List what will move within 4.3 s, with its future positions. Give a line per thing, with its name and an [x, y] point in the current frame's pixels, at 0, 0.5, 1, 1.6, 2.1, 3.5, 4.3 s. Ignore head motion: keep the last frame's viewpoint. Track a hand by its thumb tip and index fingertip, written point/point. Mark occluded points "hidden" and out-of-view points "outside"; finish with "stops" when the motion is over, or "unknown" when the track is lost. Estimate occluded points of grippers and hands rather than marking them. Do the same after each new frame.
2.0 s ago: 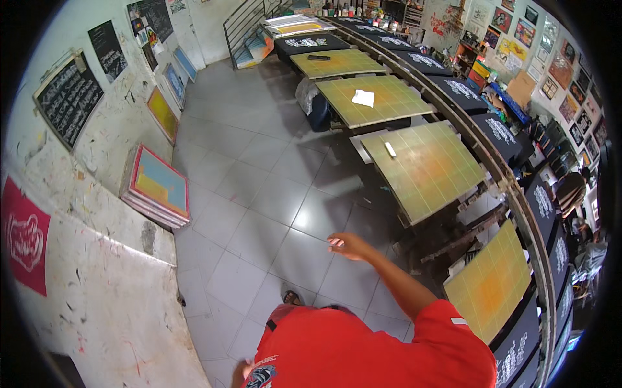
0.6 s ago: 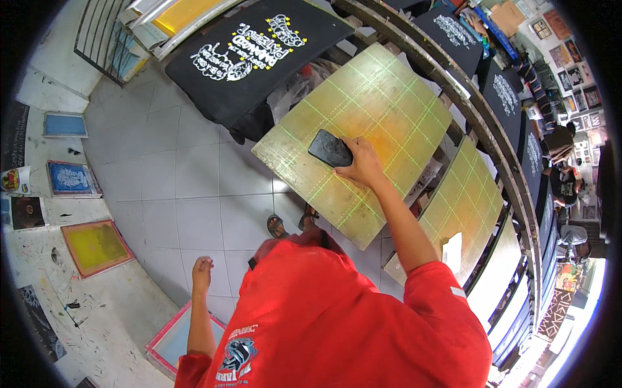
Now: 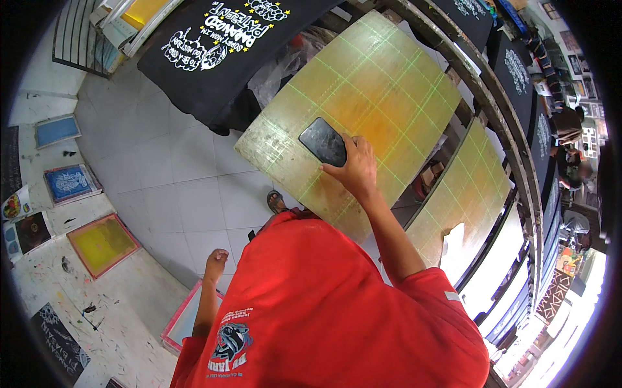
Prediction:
black smartphone: [325, 143] [325, 146] [327, 150] [328, 153] [336, 152] stops
left hand: [225, 254]/[227, 253] [230, 252]/[232, 252] [230, 254]/[232, 254] [234, 256]/[236, 256] [236, 256]/[237, 255] [230, 233]/[225, 232] [306, 275]/[301, 270]

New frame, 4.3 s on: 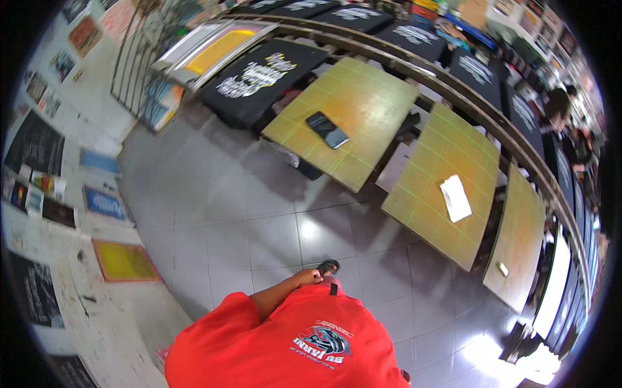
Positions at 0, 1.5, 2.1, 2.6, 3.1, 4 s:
right hand: [398, 371]/[400, 370] outside outside unknown

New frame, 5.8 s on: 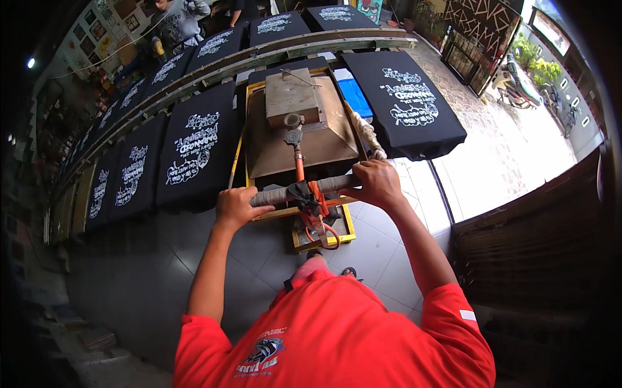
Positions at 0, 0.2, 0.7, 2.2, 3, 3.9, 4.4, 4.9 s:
metal flash dryer on a yellow wheeled frame: [294, 136] [292, 136] [293, 132] [309, 126] [310, 126] [306, 127] [307, 129] [308, 133]
left hand: [274, 210]/[249, 201] [275, 207]/[250, 198] [274, 202]/[251, 194] [292, 197]/[272, 190] [292, 198]/[270, 190] [289, 199]/[266, 191] [288, 200]/[266, 193] [289, 203]/[264, 197]
right hand: [342, 193]/[359, 179] [341, 190]/[360, 177] [338, 186]/[354, 171] [360, 174]/[374, 166] [357, 176]/[370, 163] [352, 176]/[369, 165] [353, 179]/[368, 164] [353, 182]/[369, 167]

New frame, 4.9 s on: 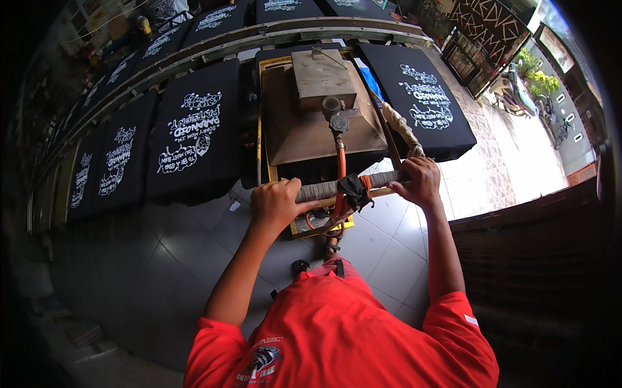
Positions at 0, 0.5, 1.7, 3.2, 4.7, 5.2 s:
left hand: [318, 204]/[290, 196] [316, 203]/[289, 196] [316, 199]/[291, 190] [323, 198]/[296, 188] [329, 200]/[304, 190] [232, 141]/[229, 135]
right hand: [387, 184]/[404, 170] [384, 184]/[403, 174] [386, 178]/[403, 167] [390, 178]/[405, 165] [400, 178]/[414, 169] [400, 182]/[416, 175]

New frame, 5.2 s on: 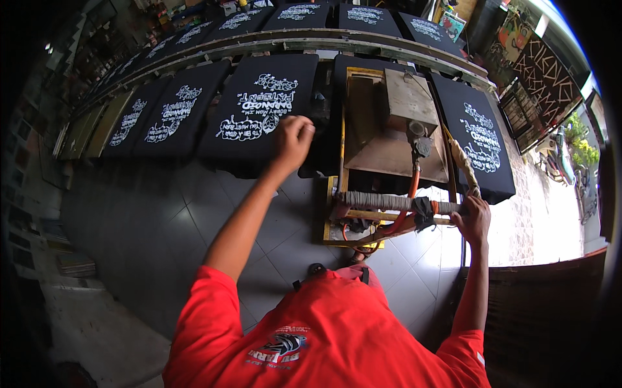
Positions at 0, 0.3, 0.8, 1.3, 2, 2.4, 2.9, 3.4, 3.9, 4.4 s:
metal flash dryer on a yellow wheeled frame: [404, 145] [404, 146] [399, 147] [403, 144] [412, 142] [414, 138] [406, 139] [405, 129] [405, 129] [401, 124]
left hand: [314, 132]/[311, 126] [273, 118]/[277, 109] [254, 119]/[250, 114] [400, 220]/[393, 195] [393, 217]/[372, 201] [391, 206]/[370, 191] [377, 207]/[355, 191] [375, 183]/[355, 167] stops
right hand: [450, 213]/[465, 211] [444, 221]/[466, 219] [444, 224]/[467, 220] [452, 209]/[470, 203] [448, 216]/[463, 210] [444, 207]/[459, 200] [433, 210]/[450, 198] [433, 186]/[448, 179] [446, 169]/[449, 170] [457, 161]/[461, 162]

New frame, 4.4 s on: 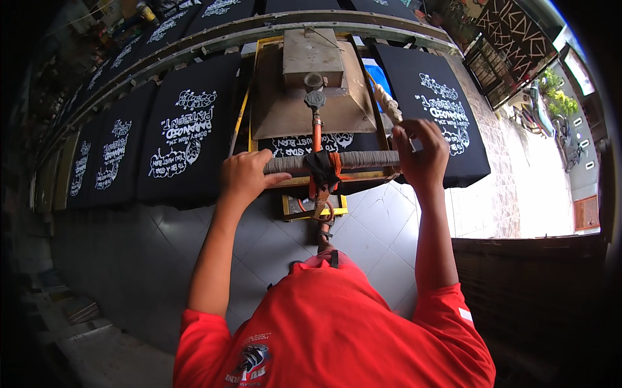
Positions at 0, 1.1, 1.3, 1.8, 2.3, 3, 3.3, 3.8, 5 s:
left hand: [291, 177]/[264, 164] [295, 180]/[272, 167] [283, 176]/[259, 152] [201, 146]/[200, 133] [207, 168]/[211, 159] [276, 137]/[262, 145] [276, 137]/[260, 146] [279, 137]/[264, 148] [273, 137]/[255, 151]
right hand: [396, 130]/[403, 128] [400, 163]/[412, 150] [403, 159]/[414, 148] [404, 159]/[414, 147] [398, 156]/[409, 146] [370, 133]/[382, 139] [368, 133]/[381, 141] [374, 132]/[386, 142] [368, 130]/[379, 142]

